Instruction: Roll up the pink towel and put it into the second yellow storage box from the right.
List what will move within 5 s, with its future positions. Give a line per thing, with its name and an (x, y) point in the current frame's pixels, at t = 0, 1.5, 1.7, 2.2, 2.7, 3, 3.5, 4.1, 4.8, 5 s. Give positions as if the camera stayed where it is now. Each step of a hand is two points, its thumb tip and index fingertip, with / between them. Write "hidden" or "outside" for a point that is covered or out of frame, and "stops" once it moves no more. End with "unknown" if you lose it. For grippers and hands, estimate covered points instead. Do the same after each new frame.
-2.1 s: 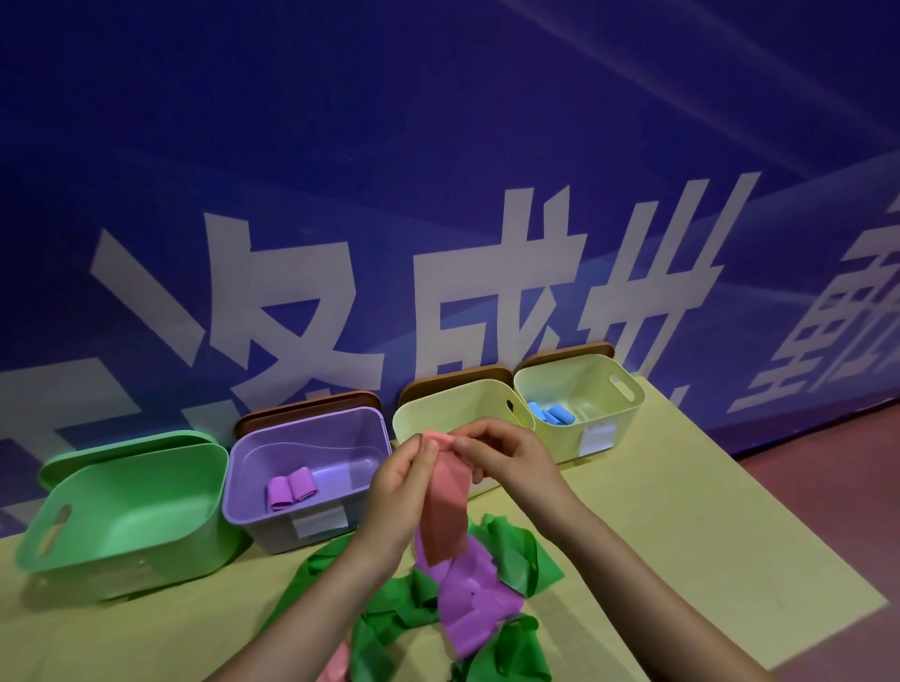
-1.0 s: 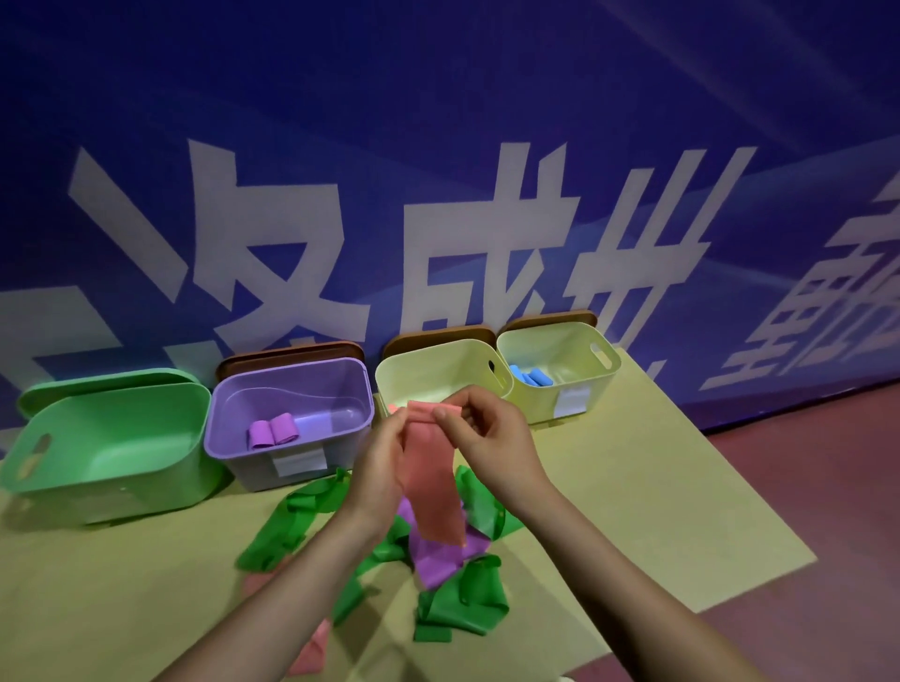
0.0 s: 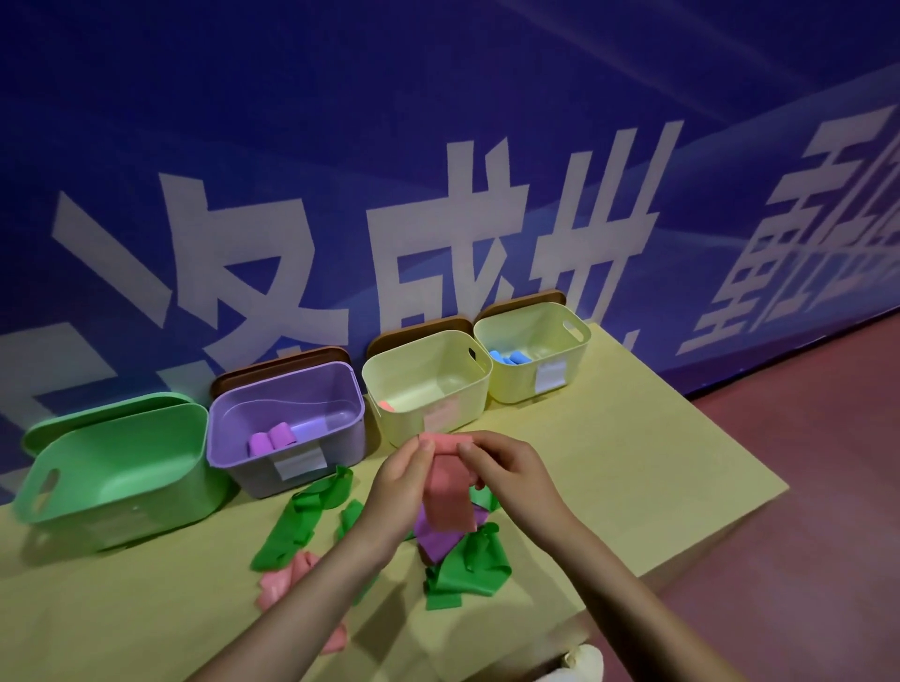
pink towel strip: (447, 481) (407, 436) (434, 419) (500, 401) (545, 366) (538, 379) (488, 377) (422, 402) (361, 447) (351, 455)
left hand: (428, 439)/(456, 443) (398, 390)/(410, 396) (426, 386)/(443, 387) (484, 369)/(494, 372) (524, 348)/(541, 345) (522, 354)/(536, 351) (480, 359)/(486, 365) (414, 384)/(424, 375) (343, 414)/(362, 416) (335, 437)/(355, 428)
right hand: (458, 443)/(441, 445) (405, 394)/(411, 400) (438, 387)/(446, 394) (510, 369)/(488, 361) (561, 347)/(540, 338) (541, 353)/(528, 348) (493, 349)/(489, 345) (429, 361)/(419, 363) (363, 417)/(343, 407) (364, 430)/(344, 416)

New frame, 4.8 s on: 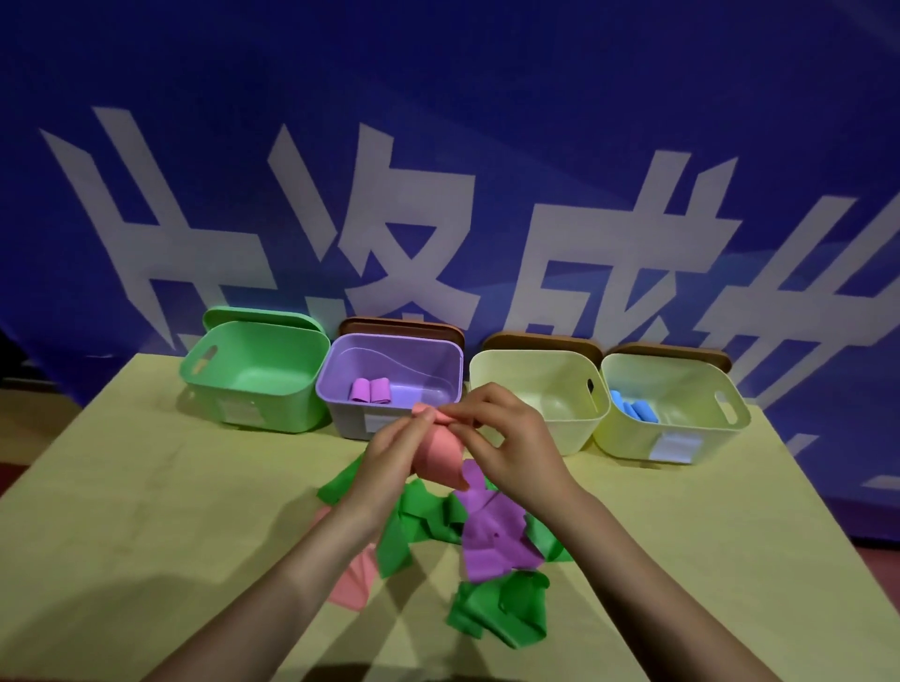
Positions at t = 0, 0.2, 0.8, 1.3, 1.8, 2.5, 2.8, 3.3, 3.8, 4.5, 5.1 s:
pink towel strip: (440, 449) (429, 452) (449, 496) (434, 475) (436, 440) (428, 425) (424, 430) (435, 422) (444, 408) (458, 408) (457, 403)
left hand: (435, 409)/(453, 418) (420, 427)/(441, 427) (462, 461)/(464, 485) (441, 439)/(455, 452) (446, 413)/(460, 418) (434, 406)/(450, 413) (426, 398)/(440, 415) (437, 406)/(446, 411) (443, 400)/(437, 407) (453, 392)/(457, 406) (448, 396)/(462, 388)
right hand: (453, 421)/(438, 402) (449, 434)/(435, 412) (472, 468)/(469, 472) (468, 463)/(453, 438) (456, 426)/(447, 408) (441, 410)/(431, 386) (435, 411)/(426, 392) (448, 407)/(435, 405) (448, 405)/(454, 408) (465, 415)/(469, 400) (471, 408)/(463, 396)

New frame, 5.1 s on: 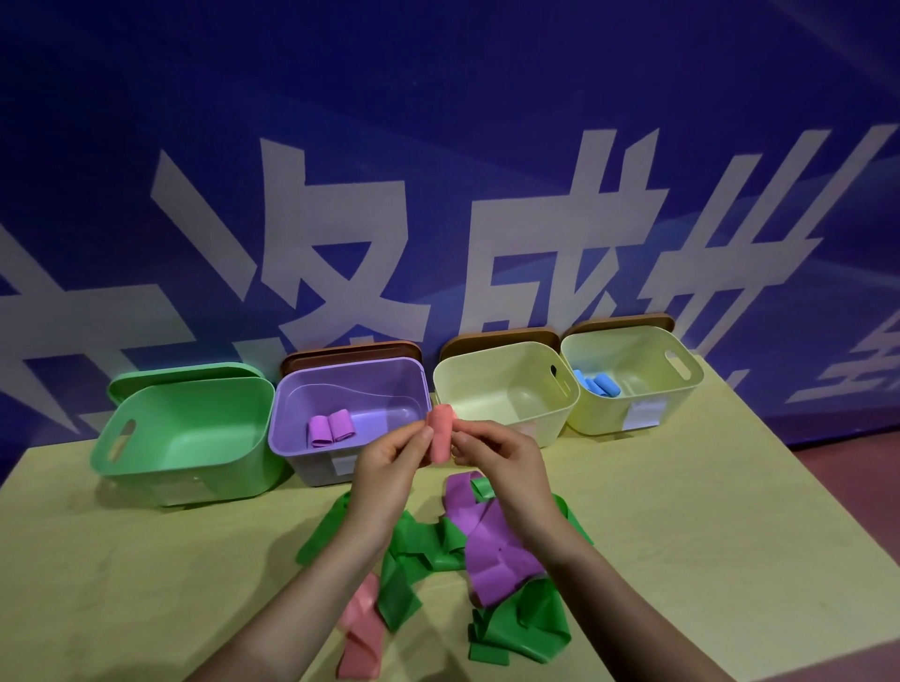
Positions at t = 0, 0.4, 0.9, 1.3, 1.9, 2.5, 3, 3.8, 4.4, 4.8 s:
pink towel strip: (442, 435) (445, 442) (450, 438) (460, 423) (475, 411) (465, 420) (466, 422) (463, 416) stops
left hand: (430, 428)/(444, 417) (438, 443)/(449, 414) (445, 437)/(450, 413) (451, 420)/(453, 398) (425, 395)/(431, 381) (430, 394)/(429, 379) (429, 394)/(429, 378) (430, 393)/(429, 378) (432, 387)/(428, 372) (524, 365)/(529, 351)
right hand: (458, 436)/(446, 425) (457, 445)/(454, 439) (463, 434)/(459, 432) (460, 415)/(458, 417) (472, 394)/(477, 414) (459, 407)/(466, 419) (456, 406)/(467, 420) (459, 402)/(473, 412) (485, 373)/(490, 386) (623, 350)/(617, 358)

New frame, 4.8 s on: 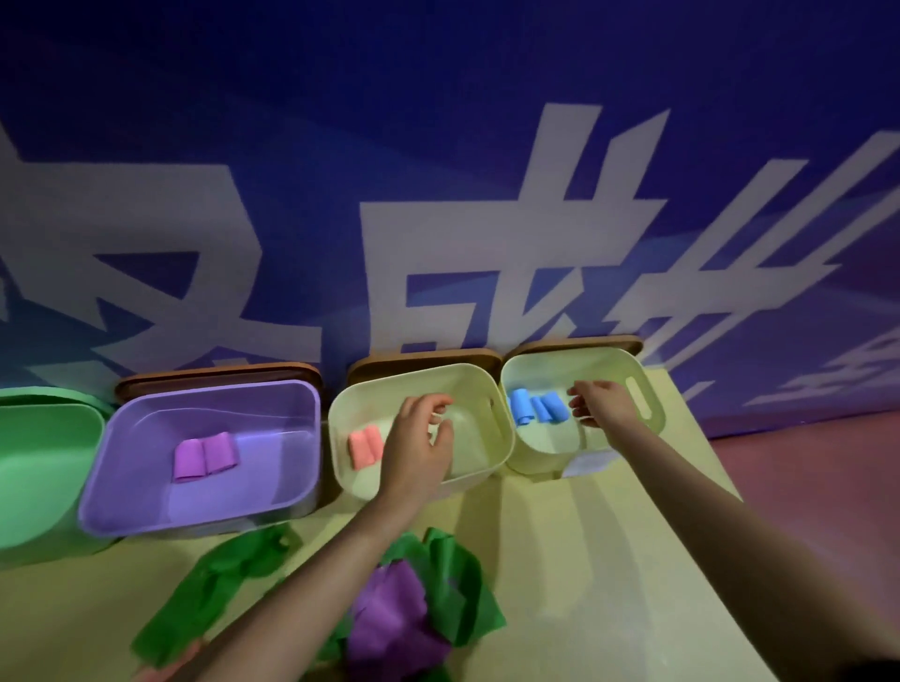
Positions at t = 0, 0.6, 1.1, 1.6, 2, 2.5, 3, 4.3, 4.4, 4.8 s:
left hand: (444, 420)/(453, 400) (538, 402)/(536, 401) (537, 401)/(529, 394) (526, 402)/(523, 388) (519, 403)/(519, 392) (521, 401)/(517, 392) (521, 404)/(519, 392) (537, 354)/(547, 355) (525, 355)/(536, 357) (402, 494)/(416, 495)
right hand: (577, 388)/(569, 397) (551, 408)/(567, 409) (557, 402)/(560, 411) (554, 404)/(563, 412) (534, 407)/(543, 412) (534, 403)/(549, 412) (535, 410)/(548, 412) (572, 368)/(575, 382) (575, 360)/(576, 373) (460, 490)/(451, 497)

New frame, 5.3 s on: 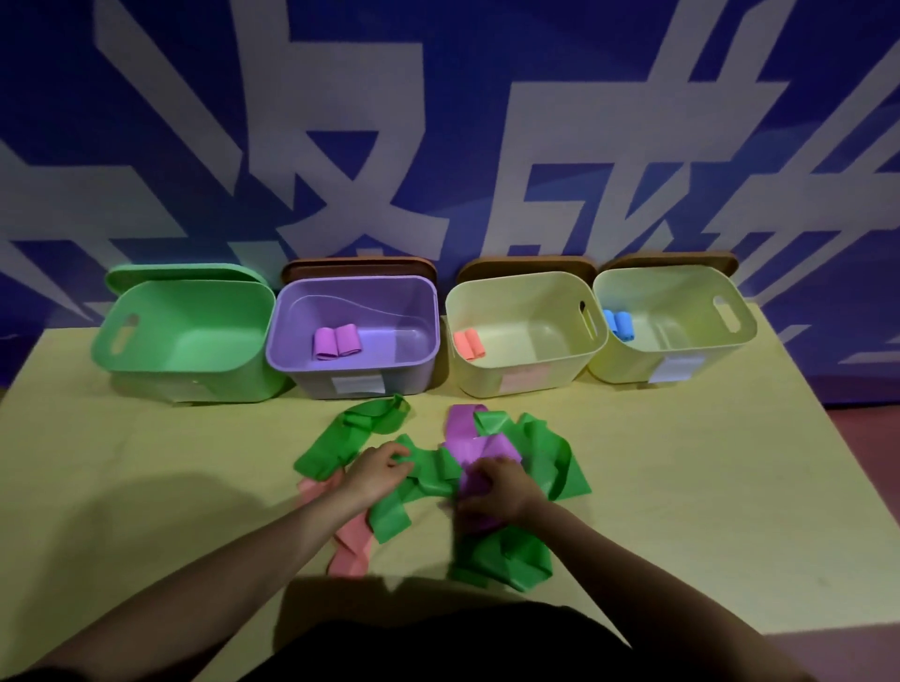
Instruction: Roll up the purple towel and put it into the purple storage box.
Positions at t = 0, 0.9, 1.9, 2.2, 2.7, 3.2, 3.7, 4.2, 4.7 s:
purple towel strip: (485, 471) (462, 414) (356, 406) (309, 422) (313, 388) (329, 375) (361, 452) (345, 478) (301, 444)
left hand: (411, 462)/(409, 452) (464, 373)/(472, 391) (270, 433)/(266, 441) (278, 379)/(273, 373) (272, 341)/(269, 349) (292, 321)/(289, 315) (298, 388)/(331, 433) (285, 425)/(314, 413) (185, 405)/(194, 390)
right hand: (462, 499)/(471, 476) (466, 341)/(477, 374) (387, 350)/(397, 370) (329, 373)/(303, 370) (279, 388)/(284, 382) (309, 384)/(300, 377) (326, 410)/(334, 443) (290, 460)/(291, 470) (336, 499)/(341, 501)

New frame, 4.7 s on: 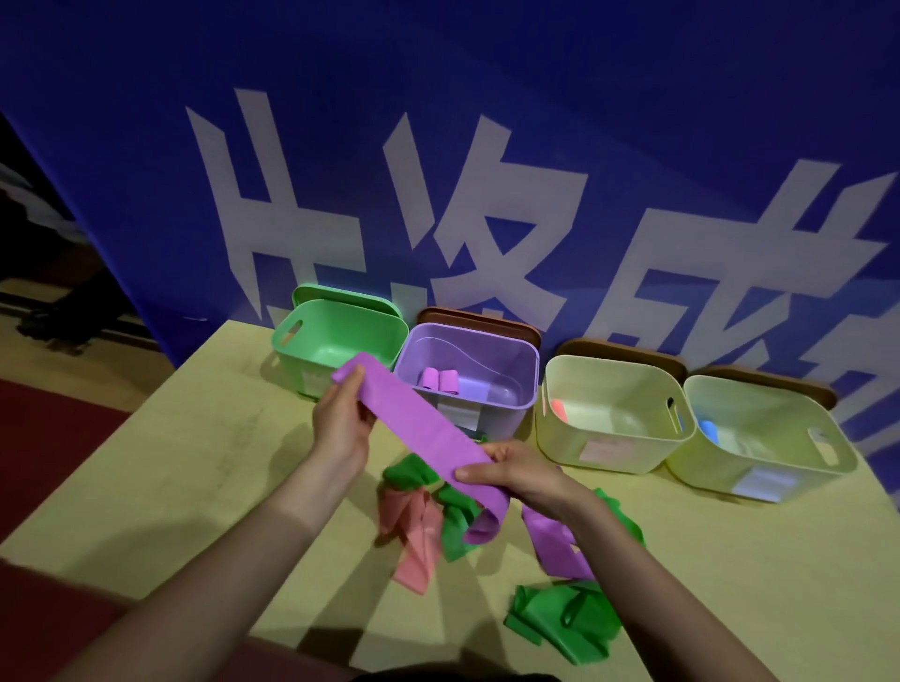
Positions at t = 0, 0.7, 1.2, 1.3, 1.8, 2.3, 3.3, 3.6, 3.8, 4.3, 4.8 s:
purple towel strip: (426, 433) (419, 434) (437, 429) (443, 436) (454, 434) (456, 454) (447, 454) (452, 466) (437, 495) (442, 464) (431, 476)
left hand: (364, 375)/(366, 369) (330, 366)/(344, 366) (424, 370)/(447, 378) (429, 365)/(453, 377) (452, 378)/(467, 396) (463, 390)/(479, 385) (450, 397)/(466, 396) (462, 399)/(461, 426) (455, 400)/(450, 425) (434, 388)/(452, 426) (427, 425)/(440, 428)
right hand: (452, 477)/(457, 479) (500, 489)/(507, 502) (489, 400)/(480, 406) (476, 393)/(471, 391) (472, 399)/(479, 400) (481, 369)/(486, 373) (470, 404)/(470, 380) (461, 421)/(471, 421) (459, 422)/(464, 419) (449, 428)/(447, 412) (462, 434)/(433, 412)

